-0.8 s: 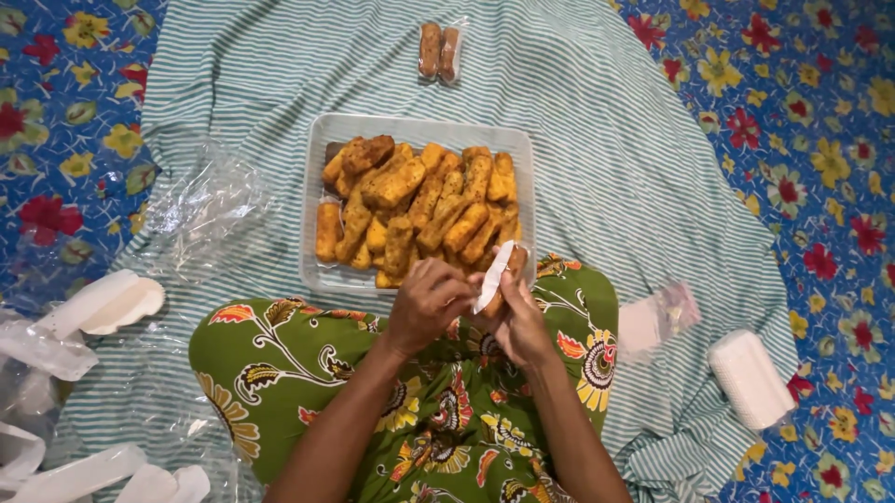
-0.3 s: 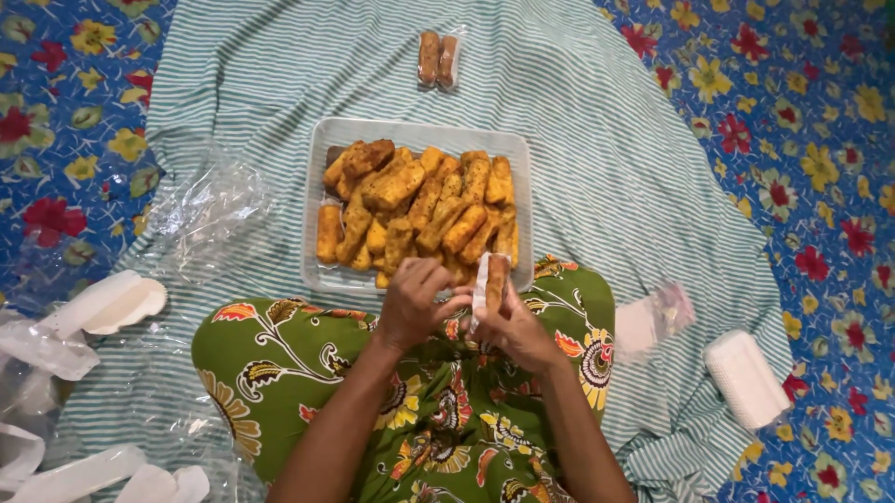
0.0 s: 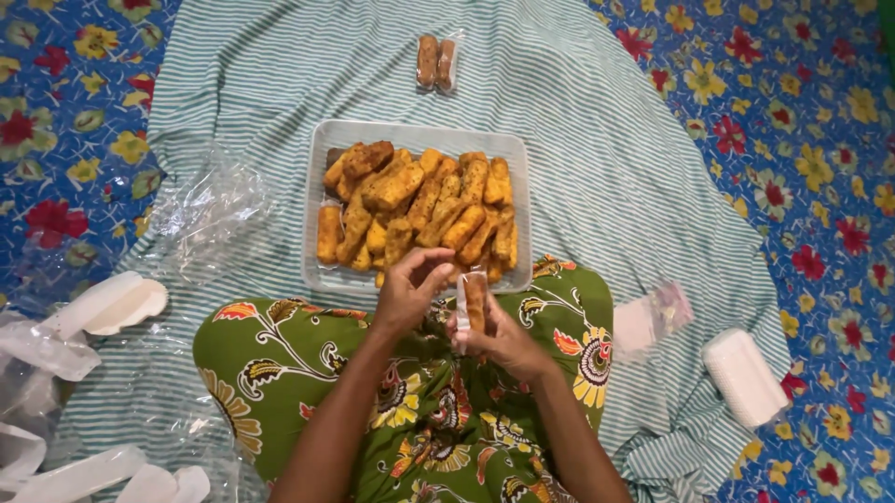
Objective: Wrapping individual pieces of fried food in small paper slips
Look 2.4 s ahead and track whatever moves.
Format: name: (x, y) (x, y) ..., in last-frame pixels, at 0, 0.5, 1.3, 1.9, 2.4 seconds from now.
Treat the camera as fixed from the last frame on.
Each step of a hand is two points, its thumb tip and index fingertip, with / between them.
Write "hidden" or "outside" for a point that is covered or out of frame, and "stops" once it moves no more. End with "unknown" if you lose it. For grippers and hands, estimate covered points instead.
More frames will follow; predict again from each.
fried snack piece in a white paper slip and clear wrapper: (473, 303) (468, 318) (462, 309) (461, 318) (466, 319)
left hand: (453, 267)/(454, 255) (451, 280)/(456, 282) (440, 263)/(444, 271) (467, 297)/(464, 279) (465, 285)/(462, 274)
right hand: (458, 338)/(463, 286) (457, 372)/(456, 293) (453, 355)/(458, 289) (462, 344)/(464, 294) (466, 348)/(462, 301)

